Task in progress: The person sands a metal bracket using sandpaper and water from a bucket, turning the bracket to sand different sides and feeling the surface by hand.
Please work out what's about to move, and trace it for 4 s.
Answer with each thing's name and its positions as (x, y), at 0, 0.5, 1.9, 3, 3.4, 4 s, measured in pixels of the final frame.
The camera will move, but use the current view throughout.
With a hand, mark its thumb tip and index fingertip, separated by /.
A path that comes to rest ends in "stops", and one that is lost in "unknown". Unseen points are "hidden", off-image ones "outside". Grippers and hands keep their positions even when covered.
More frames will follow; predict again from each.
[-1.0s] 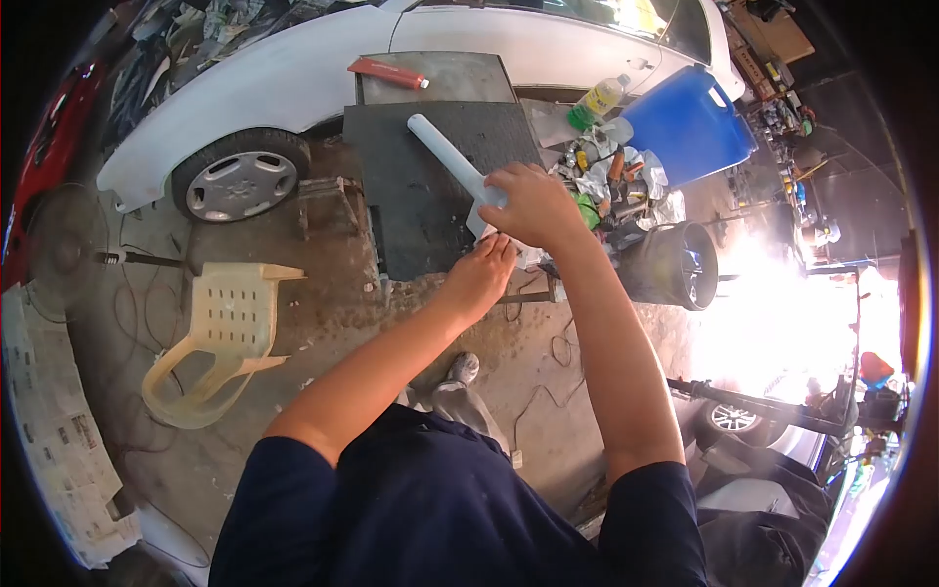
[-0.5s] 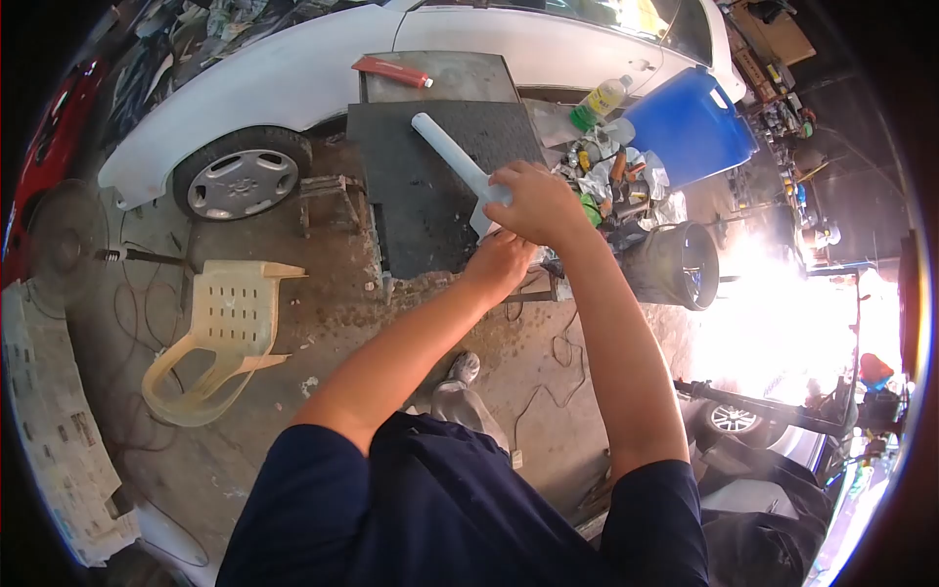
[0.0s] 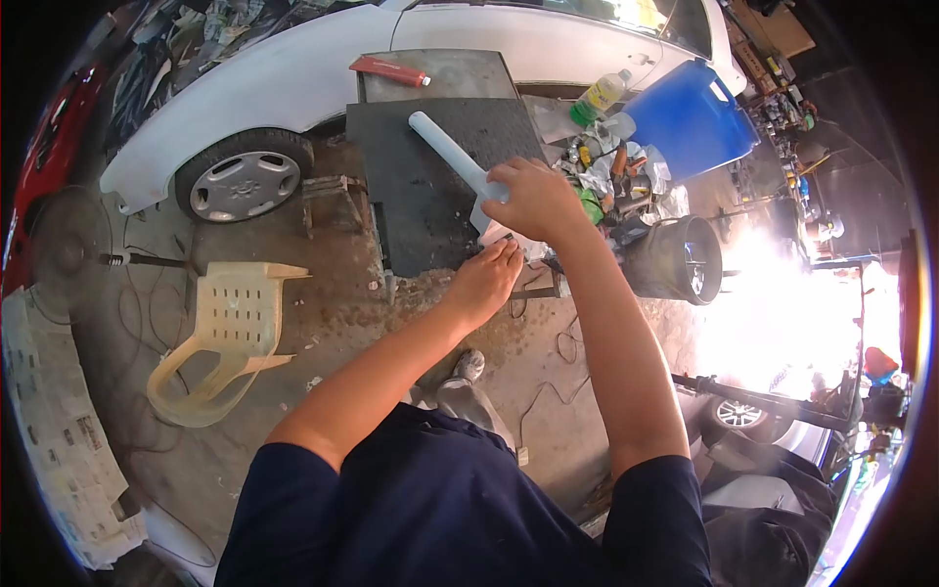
left hand: (510, 270)/(519, 255) (520, 255)/(533, 233) (525, 259)/(530, 238) (513, 267)/(524, 245) (501, 264)/(516, 245) (512, 261)/(524, 244)

